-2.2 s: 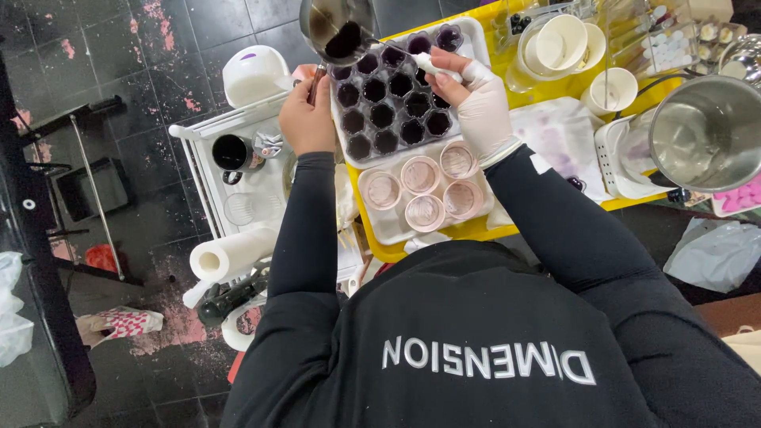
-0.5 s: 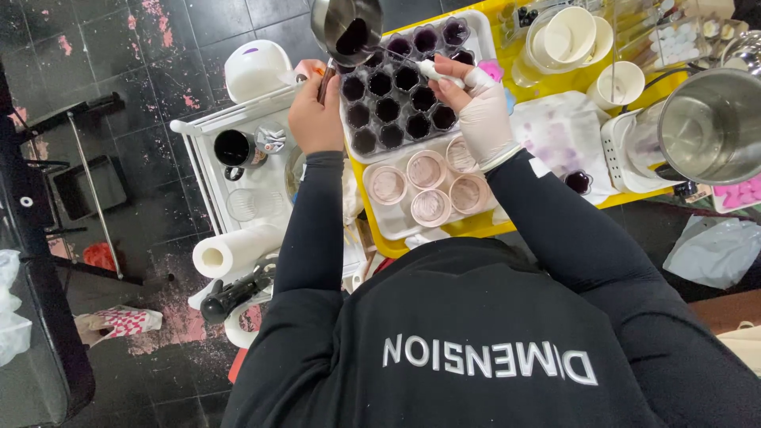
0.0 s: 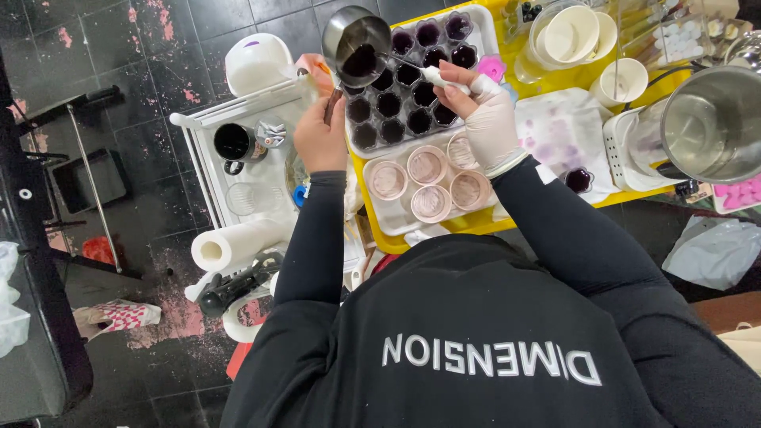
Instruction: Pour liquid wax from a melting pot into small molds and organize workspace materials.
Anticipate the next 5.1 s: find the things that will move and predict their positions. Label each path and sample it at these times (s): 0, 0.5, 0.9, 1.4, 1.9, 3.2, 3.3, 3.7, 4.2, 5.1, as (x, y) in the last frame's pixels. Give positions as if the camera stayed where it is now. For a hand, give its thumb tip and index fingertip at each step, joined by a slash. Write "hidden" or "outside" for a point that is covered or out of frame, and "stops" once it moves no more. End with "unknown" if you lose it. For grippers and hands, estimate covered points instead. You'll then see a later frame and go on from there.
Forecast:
small steel pouring pot with wooden handle: (357, 45) (363, 46) (365, 42) (359, 42) (349, 61) (334, 77) (332, 77) (333, 83) (338, 83) (342, 90)
white-handled metal stirrer: (426, 73) (428, 76) (427, 75) (428, 76) (418, 85) (394, 92) (395, 91) (389, 98) (380, 113) (389, 133)
left hand: (341, 102)/(333, 101) (346, 104)/(335, 100) (347, 102)/(335, 97) (343, 96)/(335, 95) (331, 119)/(323, 115) (320, 137)/(307, 130) (318, 137)/(306, 130) (317, 145)/(304, 136) stops
right hand: (450, 89)/(443, 74) (451, 93)/(445, 79) (451, 92)/(444, 78) (453, 92)/(446, 78) (446, 102)/(438, 86) (415, 117)/(409, 100) (416, 116)/(409, 100) (410, 125)/(403, 112) (400, 136)/(389, 130) (407, 154)/(397, 148)

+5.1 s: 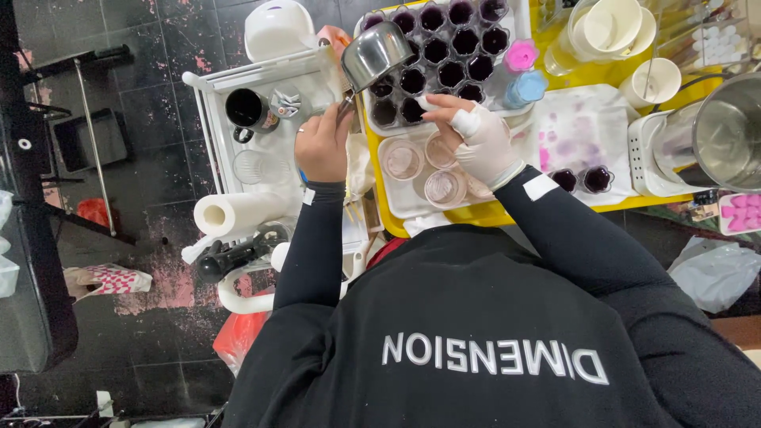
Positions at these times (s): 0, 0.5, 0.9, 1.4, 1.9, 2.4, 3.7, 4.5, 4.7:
small steel pouring pot with wooden handle: (377, 53) (378, 51) (378, 50) (377, 50) (379, 53) (378, 53) (377, 52) (434, 65) (487, 78)
white-handled metal stirrer: (423, 101) (424, 96) (423, 94) (423, 94) (421, 95) (423, 90) (427, 94) (493, 85) (538, 91)
left hand: (348, 115)/(336, 103) (349, 115)/(338, 104) (348, 115)/(337, 104) (349, 115)/(337, 104) (349, 116)/(338, 104) (349, 116)/(337, 104) (350, 115)/(338, 104) (388, 118)/(388, 122) (427, 128)/(434, 132)
right hand: (439, 126)/(429, 117) (440, 118)/(431, 106) (440, 116)/(430, 102) (440, 115)/(431, 101) (437, 117)/(428, 103) (440, 110)/(428, 97) (445, 108)/(436, 97) (524, 92)/(534, 68) (566, 94)/(589, 62)

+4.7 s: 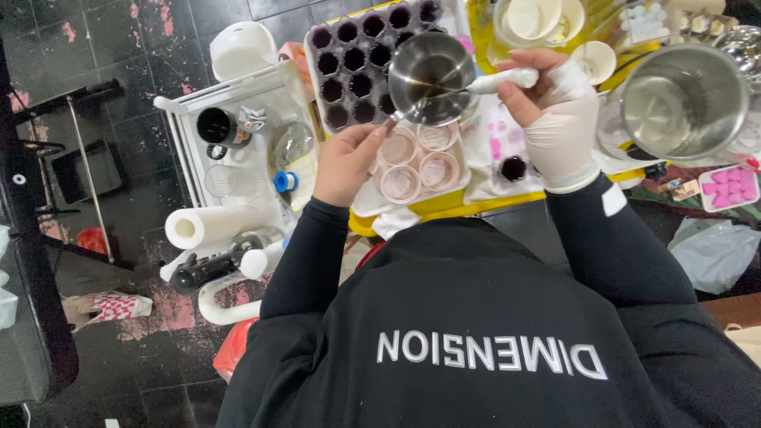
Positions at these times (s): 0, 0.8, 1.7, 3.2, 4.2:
small steel pouring pot with wooden handle: (432, 78) (643, 93) (611, 97) (633, 107) (736, 94)
white-handled metal stirrer: (474, 87) (670, 93) (624, 79) (698, 58) (698, 58)
left hand: (380, 131)/(390, 134) (549, 101)/(534, 115) (532, 88)/(510, 94) (553, 146)/(529, 139) (491, 142)/(500, 148)
right hand: (501, 87)/(517, 55) (723, 87)/(760, 68) (667, 72)/(684, 65) (639, 34)/outside (628, 154)/(622, 158)

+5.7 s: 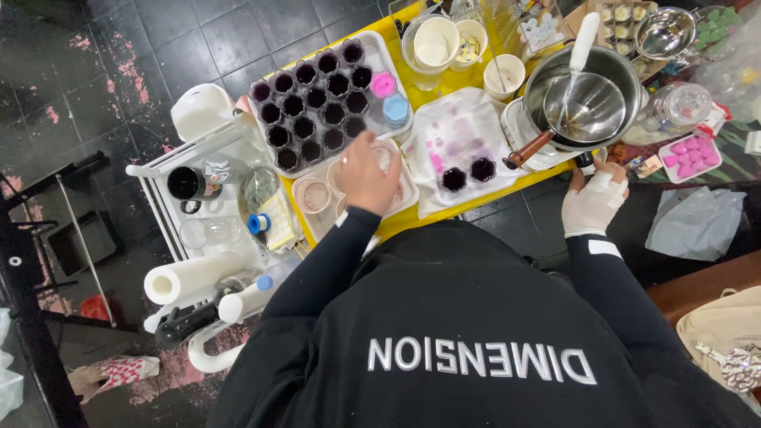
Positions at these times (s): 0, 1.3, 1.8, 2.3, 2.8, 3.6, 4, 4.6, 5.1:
blue-topped candle mold: (396, 108) (392, 106) (391, 115) (300, 207) (310, 235) (299, 231) (302, 225) (312, 222) (316, 220)
left hand: (397, 154)/(371, 133) (400, 123)/(356, 76) (404, 128)/(355, 79) (326, 212)/(256, 179) (331, 235)/(278, 213) (319, 234)/(263, 214) (320, 233)/(269, 210) (328, 240)/(273, 218) (328, 248)/(286, 243)
right hand: (580, 175)/(597, 165) (567, 174)/(588, 165) (561, 178)/(588, 166) (541, 208)/(554, 209) (498, 225)/(511, 227) (412, 220)/(417, 218) (374, 127)/(377, 86) (377, 105)/(382, 53) (382, 103)/(389, 60)

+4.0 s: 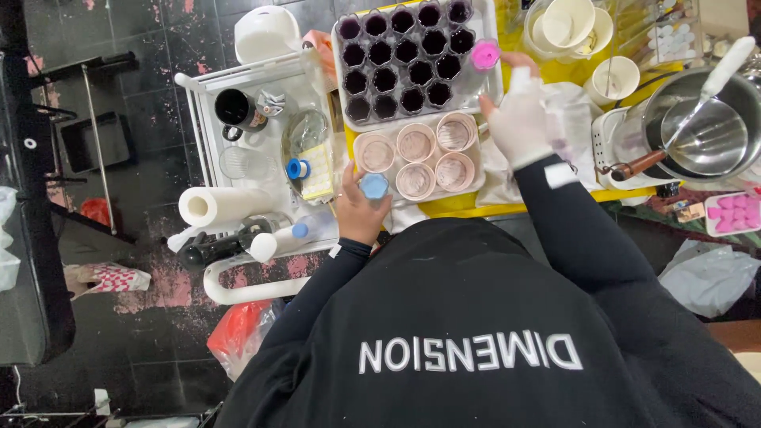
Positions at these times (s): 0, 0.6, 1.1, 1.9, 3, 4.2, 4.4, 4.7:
pink-topped candle mold: (484, 55) (488, 49) (496, 55) (506, 71) (407, 206) (515, 126) (533, 110) (539, 101)
left hand: (390, 197)/(349, 162) (395, 206)/(351, 171) (395, 214)/(357, 200) (434, 216)/(427, 202) (388, 213)/(358, 203) (395, 206)/(349, 188) stops
right hand: (483, 100)/(505, 57) (476, 78)/(503, 22) (480, 76)/(505, 32) (489, 93)/(514, 47) (411, 222)/(392, 191) (496, 142)/(517, 103) (516, 124)/(544, 87) (521, 116)/(550, 85)

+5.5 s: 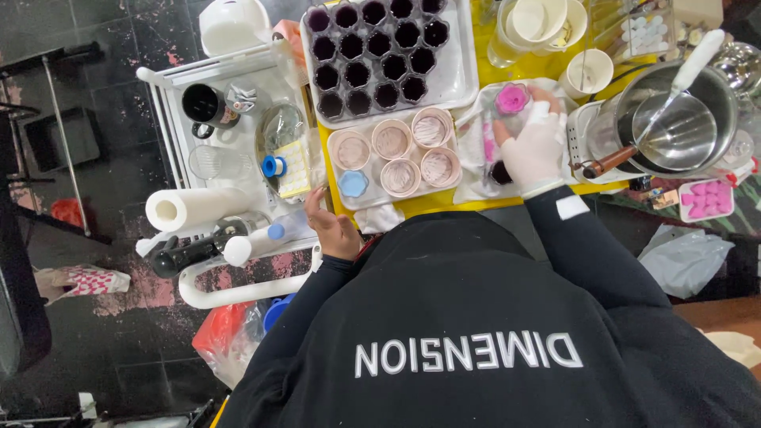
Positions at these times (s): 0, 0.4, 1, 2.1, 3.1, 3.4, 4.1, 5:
mold filled with dark purple wax: (501, 172) (501, 172) (500, 179) (483, 183) (445, 78) (441, 66) (443, 58) (450, 59)
left hand: (344, 214)/(320, 191) (335, 211)/(319, 188) (335, 207)/(318, 186) (334, 202)/(317, 184) stops
right hand: (498, 128)/(531, 88) (488, 194)/(512, 164) (486, 194)/(513, 173) (471, 200)/(494, 175) (431, 96)/(458, 72) (429, 82)/(457, 62) (434, 75)/(456, 58) (513, 181)/(541, 159)

